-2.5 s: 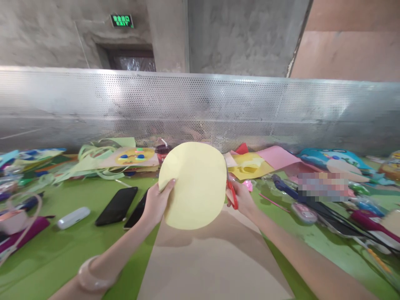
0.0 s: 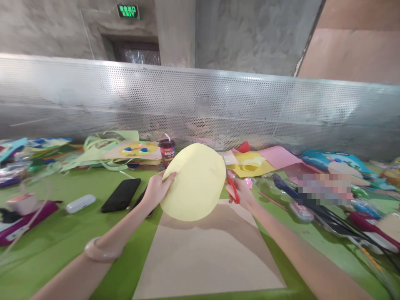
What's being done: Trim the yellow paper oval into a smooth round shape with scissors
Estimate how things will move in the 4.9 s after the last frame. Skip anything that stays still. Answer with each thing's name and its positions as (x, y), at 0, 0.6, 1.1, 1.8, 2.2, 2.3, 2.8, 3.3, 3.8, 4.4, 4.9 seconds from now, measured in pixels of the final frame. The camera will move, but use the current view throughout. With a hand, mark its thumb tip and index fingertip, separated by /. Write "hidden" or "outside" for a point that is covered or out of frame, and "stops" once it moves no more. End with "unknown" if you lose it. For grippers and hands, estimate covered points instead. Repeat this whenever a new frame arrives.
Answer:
yellow paper oval: (193, 182) (192, 182) (192, 182) (191, 183) (189, 185) (189, 186) (188, 184) (187, 186) (186, 187) stops

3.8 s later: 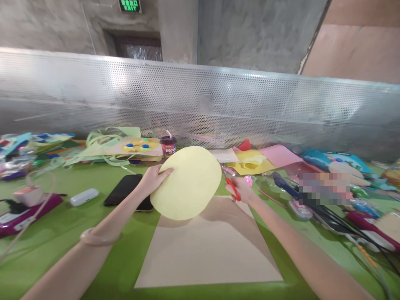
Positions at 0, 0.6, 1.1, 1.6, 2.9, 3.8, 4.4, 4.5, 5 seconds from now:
yellow paper oval: (186, 183) (186, 185) (186, 186) (185, 187) (184, 194) (183, 198) (183, 202) (183, 202) (182, 196)
left hand: (174, 169)/(173, 171) (175, 171)/(173, 173) (175, 172)/(173, 174) (175, 173)/(174, 175) (177, 177)/(176, 177) (177, 180)/(177, 178) (178, 180)/(179, 180) (178, 180)/(179, 179) (176, 177)/(176, 179)

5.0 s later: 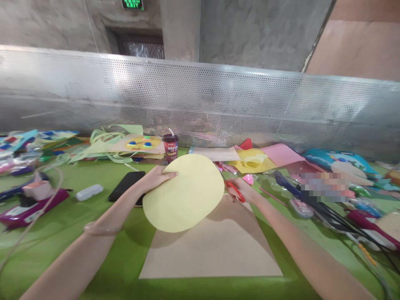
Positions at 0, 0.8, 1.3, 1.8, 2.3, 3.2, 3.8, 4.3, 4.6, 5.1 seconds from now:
yellow paper oval: (184, 193) (185, 197) (185, 198) (185, 198) (184, 198) (183, 200) (183, 203) (182, 205) (181, 207) (180, 209)
left hand: (178, 174)/(178, 177) (180, 177)/(180, 178) (181, 178)/(182, 178) (182, 178)/(181, 179) (181, 177)/(179, 181) (181, 179)/(180, 181) (182, 180)/(179, 183) (182, 181)/(178, 185) (181, 182)/(176, 185) (182, 185)/(178, 188)

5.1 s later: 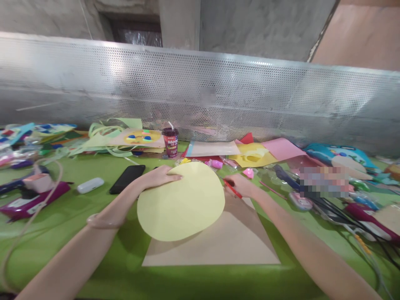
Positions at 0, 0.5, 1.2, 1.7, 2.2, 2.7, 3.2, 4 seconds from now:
yellow paper oval: (181, 202) (182, 203) (181, 207) (180, 210) (180, 211) (179, 214) (179, 215) (187, 200)
left hand: (183, 178)/(179, 181) (182, 178)/(176, 181) (183, 181)/(177, 183) (183, 182)/(176, 184) (183, 184)/(176, 188) (183, 186)/(176, 191) (184, 187)/(175, 192) (178, 177)/(177, 178)

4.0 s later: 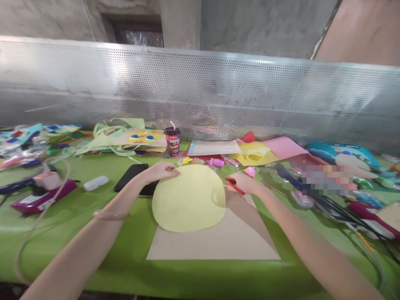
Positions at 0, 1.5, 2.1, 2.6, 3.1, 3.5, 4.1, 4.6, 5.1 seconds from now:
yellow paper oval: (189, 198) (186, 199) (185, 202) (185, 203) (183, 205) (183, 208) (182, 211) (181, 213) (180, 208)
left hand: (180, 175)/(179, 176) (182, 165)/(182, 167) (182, 166)/(183, 167) (182, 167)/(183, 168) (183, 168)/(184, 169) (183, 169)/(184, 170) (184, 171)/(185, 173) (184, 170)/(185, 173) (182, 167)/(184, 169)

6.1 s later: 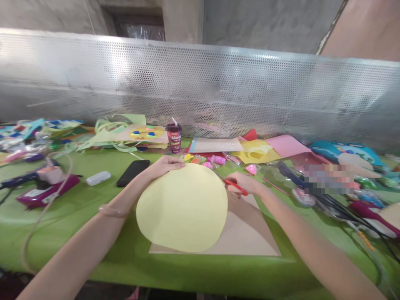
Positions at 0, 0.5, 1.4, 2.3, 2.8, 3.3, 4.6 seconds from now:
yellow paper oval: (182, 208) (181, 210) (180, 212) (183, 212) (185, 213) (174, 209) (182, 223)
left hand: (186, 166)/(187, 167) (186, 167)/(187, 169) (186, 169)/(187, 171) (185, 173)/(187, 174) (200, 175)/(195, 177) (190, 171)/(188, 172) (201, 179)/(202, 172)

